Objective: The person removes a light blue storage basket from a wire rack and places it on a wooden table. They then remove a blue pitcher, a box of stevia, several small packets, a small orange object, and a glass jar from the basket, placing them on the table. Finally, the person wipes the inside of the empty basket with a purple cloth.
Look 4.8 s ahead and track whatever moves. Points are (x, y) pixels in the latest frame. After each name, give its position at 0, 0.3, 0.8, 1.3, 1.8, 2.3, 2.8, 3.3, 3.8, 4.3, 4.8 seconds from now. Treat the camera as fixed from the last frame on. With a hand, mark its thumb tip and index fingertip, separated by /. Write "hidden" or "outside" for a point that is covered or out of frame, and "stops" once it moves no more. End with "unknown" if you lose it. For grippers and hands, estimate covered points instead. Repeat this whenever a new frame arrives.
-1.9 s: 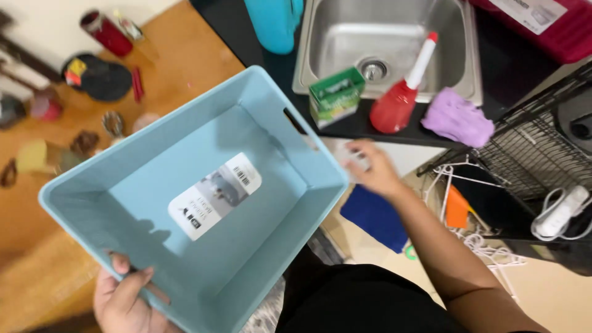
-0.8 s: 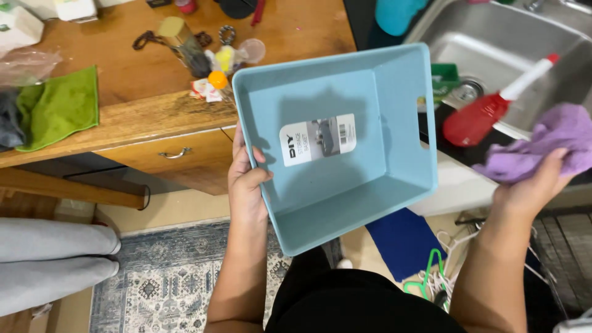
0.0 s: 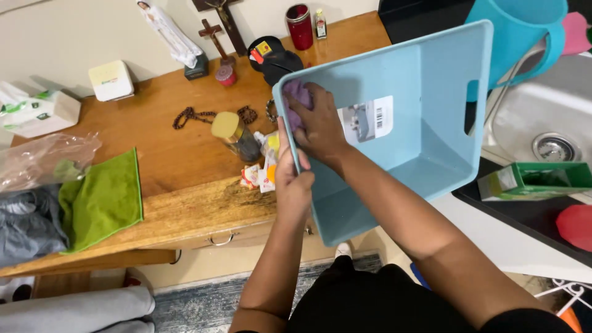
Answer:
light blue storage basket: (387, 130) (392, 122) (386, 98) (382, 87) (370, 82) (368, 80) (379, 71) (375, 83) (372, 84) (385, 86) (388, 91)
purple cloth: (297, 100) (315, 92) (339, 74) (362, 68) (395, 58) (354, 79) (321, 123) (336, 127) (402, 116) (356, 142) (302, 99)
left hand: (315, 178)/(309, 173) (309, 166)/(303, 160) (321, 155)/(318, 148) (320, 145)/(315, 138) (318, 146)/(313, 140) (317, 145)/(312, 139) (323, 136)/(317, 127) (316, 143)/(315, 137) (315, 142)/(309, 134) (314, 145)/(314, 142) (315, 151)/(313, 147)
right hand: (291, 128)/(285, 100) (318, 112)/(305, 92) (352, 75)/(347, 76) (354, 93)/(370, 67) (385, 86)/(389, 57) (356, 106)/(353, 90) (332, 133)/(317, 125) (350, 149)/(340, 136) (395, 130)/(389, 126) (352, 149)/(356, 148) (312, 130)/(306, 105)

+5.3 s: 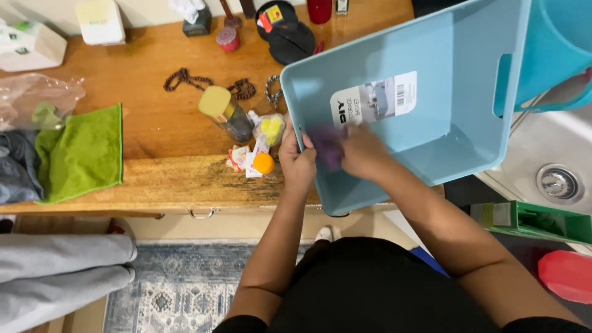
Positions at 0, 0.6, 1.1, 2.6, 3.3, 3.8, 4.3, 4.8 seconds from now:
light blue storage basket: (402, 104) (402, 101) (414, 102) (412, 97) (412, 93) (399, 91) (399, 89) (396, 96)
purple cloth: (327, 146) (416, 46) (321, 88) (424, 141) (412, 133) (361, 152) (310, 102) (297, 82)
left hand: (311, 149)/(311, 144) (315, 149)/(316, 147) (318, 150)/(319, 147) (318, 146)/(318, 145) (321, 146)/(321, 146) (323, 143)/(317, 142) (324, 147)/(315, 132) (315, 151)/(309, 142)
right hand: (343, 154)/(340, 140) (406, 73)/(409, 50) (334, 110)/(329, 87) (415, 155)/(413, 141) (402, 147)/(406, 138) (366, 163)/(367, 150) (311, 118)/(309, 107) (299, 93)/(299, 70)

